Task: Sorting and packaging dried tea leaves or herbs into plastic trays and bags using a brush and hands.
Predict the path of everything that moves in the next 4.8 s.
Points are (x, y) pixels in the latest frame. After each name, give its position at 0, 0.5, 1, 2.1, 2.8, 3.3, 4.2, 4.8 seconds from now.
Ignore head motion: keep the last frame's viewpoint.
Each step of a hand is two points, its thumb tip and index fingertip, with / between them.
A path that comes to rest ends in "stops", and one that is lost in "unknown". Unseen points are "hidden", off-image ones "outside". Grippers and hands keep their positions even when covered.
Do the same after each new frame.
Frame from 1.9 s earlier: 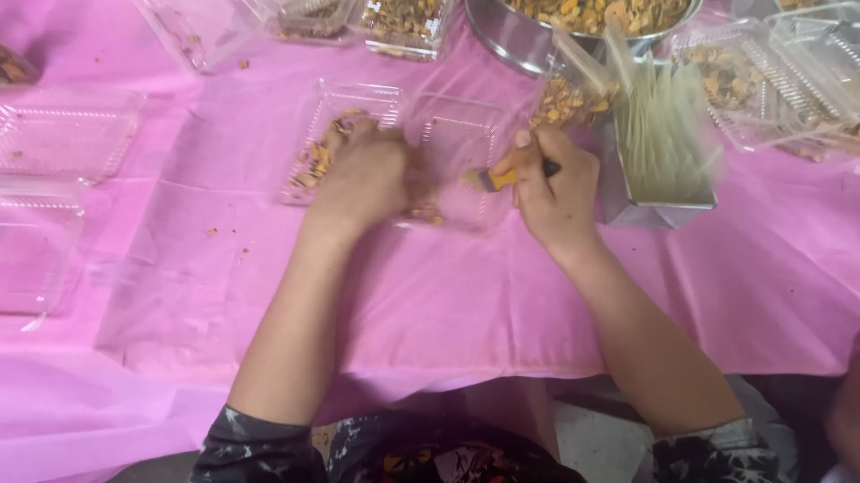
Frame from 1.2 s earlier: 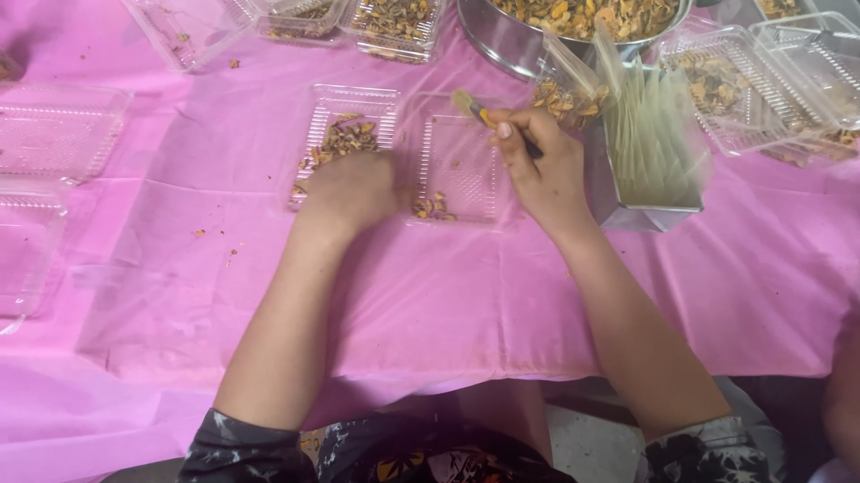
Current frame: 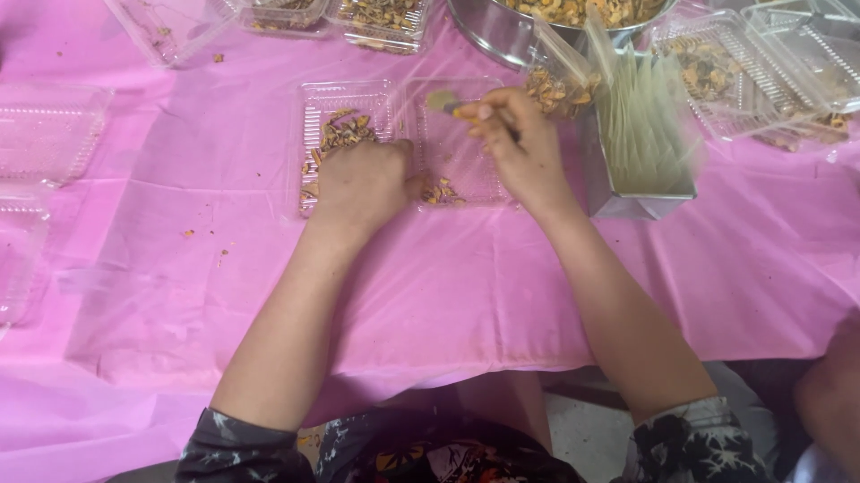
yellow-handled brush: (468, 111) (462, 132) (459, 91) (467, 72) (477, 76) (493, 149) (514, 157) (512, 161)
clear clamshell tray with dried herbs: (406, 148) (403, 148) (406, 146) (398, 141) (391, 137) (394, 134) (384, 139) (382, 138)
left hand: (423, 184)/(398, 164) (421, 181)/(399, 159) (426, 183)/(399, 166) (418, 175)/(398, 163) (415, 171)/(381, 155) (407, 168)/(385, 157) (434, 155)/(430, 154) (418, 159)/(423, 157)
right hand: (477, 106)/(474, 113) (472, 124)/(457, 109) (475, 50)/(484, 37) (495, 14)/(496, 25) (502, 38)/(497, 45) (513, 107)/(512, 120) (550, 105)/(540, 114) (538, 111)/(536, 118)

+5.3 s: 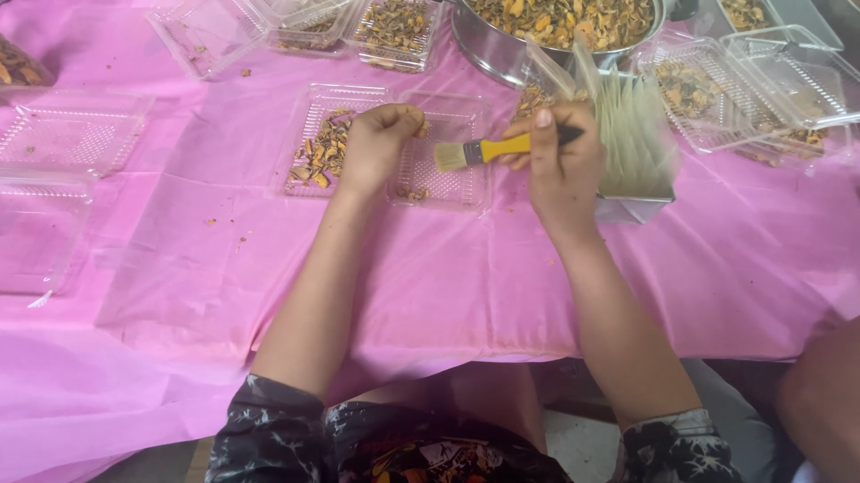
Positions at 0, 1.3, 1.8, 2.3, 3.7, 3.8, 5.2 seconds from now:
yellow-handled brush: (503, 148) (482, 160) (480, 162) (480, 163) (465, 141) (452, 151) (456, 152)
clear clamshell tray with dried herbs: (390, 146) (384, 150) (377, 157) (377, 157) (377, 157) (377, 157) (368, 139)
left hand: (417, 115)/(428, 116) (414, 191)/(402, 171) (408, 209)/(409, 188) (392, 200)/(404, 192) (358, 132)/(359, 132) (338, 136)/(337, 136) (402, 176)/(386, 157)
right hand: (546, 111)/(535, 126) (486, 140)/(492, 145) (489, 135)/(495, 146) (492, 136)/(499, 144) (474, 145)/(469, 134) (465, 151)/(455, 145) (462, 153)/(457, 149)

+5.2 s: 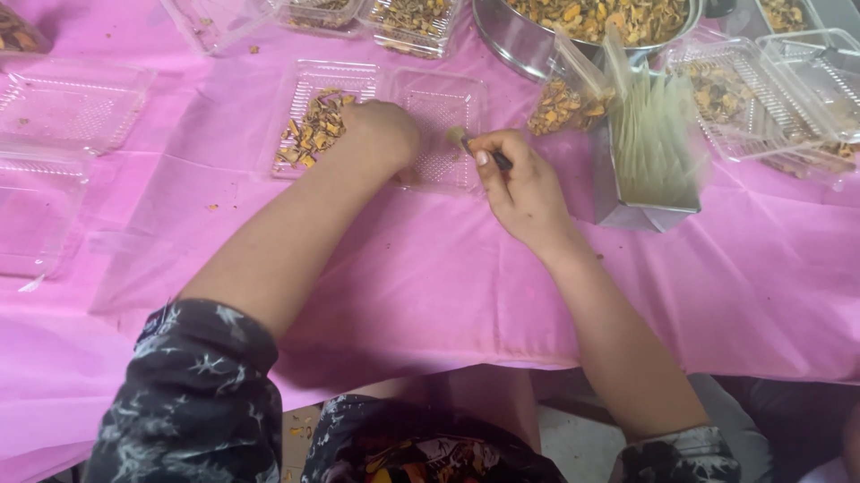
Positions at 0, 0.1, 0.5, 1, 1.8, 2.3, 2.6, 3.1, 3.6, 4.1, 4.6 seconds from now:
yellow-handled brush: (476, 148) (478, 147) (477, 144) (478, 143) (484, 135) (499, 139) (499, 140) (470, 173) (458, 176) (495, 140) (491, 146)
clear clamshell tray with dried herbs: (380, 126) (380, 126) (376, 123) (381, 119) (387, 123) (393, 124) (394, 124) (396, 125) (399, 128) (406, 126) (401, 135)
left hand: (413, 167)/(398, 146) (407, 154)/(399, 143) (399, 137)/(397, 148) (390, 151)/(390, 148) (401, 84)/(403, 78) (400, 135)/(382, 134) (402, 136)/(387, 131) (404, 140)/(390, 135) (402, 148)/(391, 143) (426, 181)/(419, 161) (400, 194)/(409, 168)
right hand: (481, 149)/(476, 144) (484, 150)/(479, 145) (486, 149)/(482, 142) (483, 149)/(481, 142) (500, 150)/(496, 138) (508, 136)/(502, 134) (507, 139)/(500, 138) (474, 158)/(478, 163) (473, 146)/(477, 161) (488, 139)/(494, 135) (493, 144)/(495, 144)

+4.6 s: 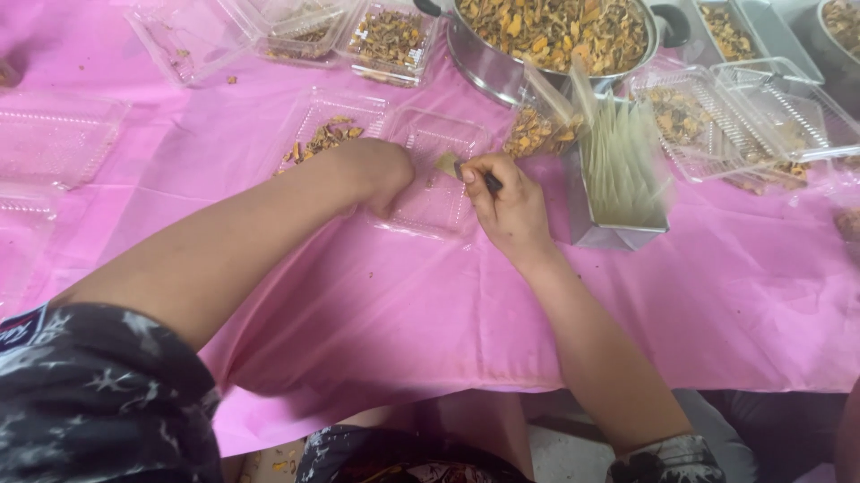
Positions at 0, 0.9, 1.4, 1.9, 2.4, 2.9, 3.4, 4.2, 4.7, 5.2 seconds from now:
yellow-handled brush: (466, 172) (470, 180) (476, 180) (470, 177) (506, 169) (455, 200) (474, 174) (496, 177) (466, 195) (450, 177)
left hand: (380, 218)/(388, 192) (391, 195)/(382, 195) (402, 207)/(392, 202) (404, 212)/(399, 209) (418, 175)/(419, 175) (394, 123)/(398, 118) (403, 199)/(400, 191) (412, 186)/(408, 193) (412, 129)/(414, 138) (296, 123)/(296, 142)
right hand: (468, 170)/(469, 170) (468, 171)/(466, 173) (465, 172)/(467, 172) (463, 174)/(464, 173) (516, 155)/(495, 160) (479, 185)/(466, 185) (479, 164)/(480, 169) (474, 165)/(477, 170) (482, 178)/(470, 187) (489, 184)/(480, 177)

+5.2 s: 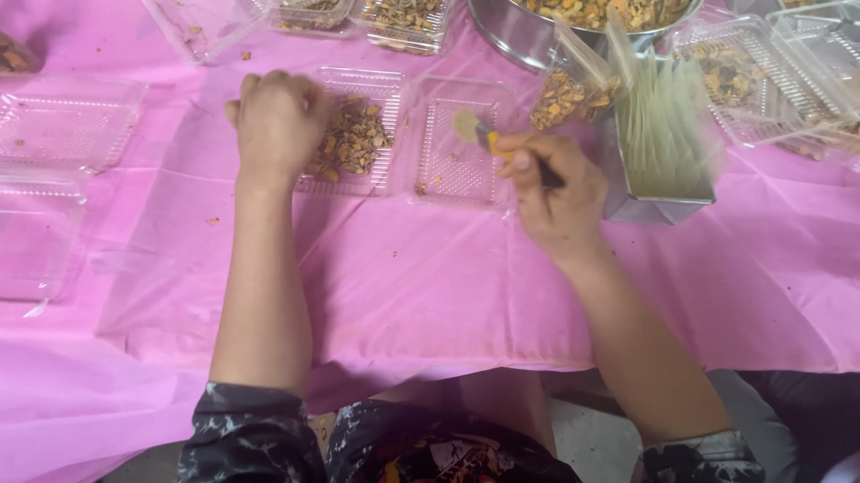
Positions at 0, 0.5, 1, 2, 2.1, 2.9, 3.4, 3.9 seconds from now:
yellow-handled brush: (501, 145) (470, 137) (480, 133) stops
clear clamshell tray with dried herbs: (403, 138) (416, 141) (433, 146) (420, 134) stops
small clear zip bag: hidden hidden (722, 115) (433, 73) (425, 79) (415, 102) (531, 107) (539, 106)
left hand: (315, 98)/(316, 119) (319, 146)/(301, 130) (342, 178)/(337, 129) (498, 148)/(417, 50) (457, 117)/(402, 49) (423, 89)/(443, 88) (492, 162)/(418, 58) (463, 150)/(488, 98)
right hand: (523, 156)/(512, 149) (468, 175)/(472, 159) (704, 110)/(730, 102) (489, 176)/(484, 153) (437, 200)/(444, 167) (458, 178)/(459, 155) (527, 123)/(525, 144) (546, 134)/(544, 154)

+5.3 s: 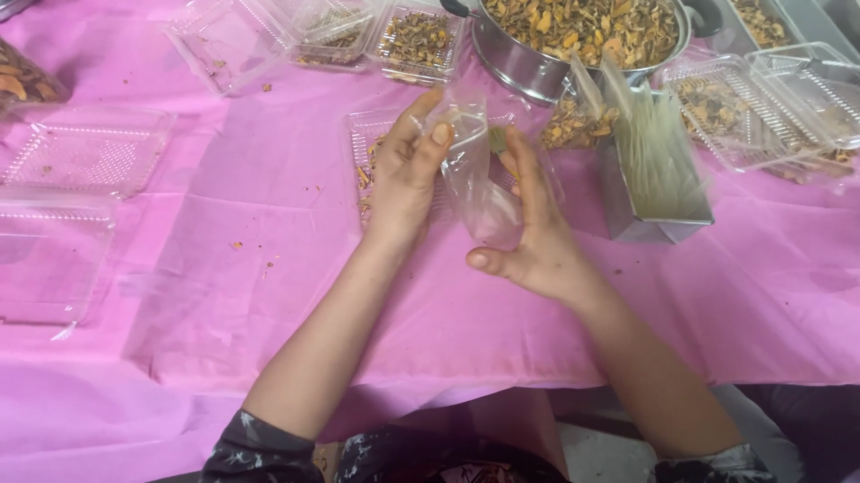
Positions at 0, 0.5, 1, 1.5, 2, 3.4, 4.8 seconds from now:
small clear zip bag: (472, 168) (503, 171) (496, 159) (435, 162) (504, 191) (448, 173) (389, 180)
left hand: (444, 126)/(443, 94) (510, 203)/(461, 91) (520, 218)/(467, 92) (524, 200)/(528, 151) (519, 243)/(505, 139) (487, 202)/(464, 151) (411, 221)/(376, 150)
right hand: (470, 256)/(515, 134) (466, 219)/(506, 140) (475, 249)/(510, 147) (516, 227)/(503, 186) (507, 204)/(508, 210) (488, 229)/(491, 201) (413, 173)/(406, 139)

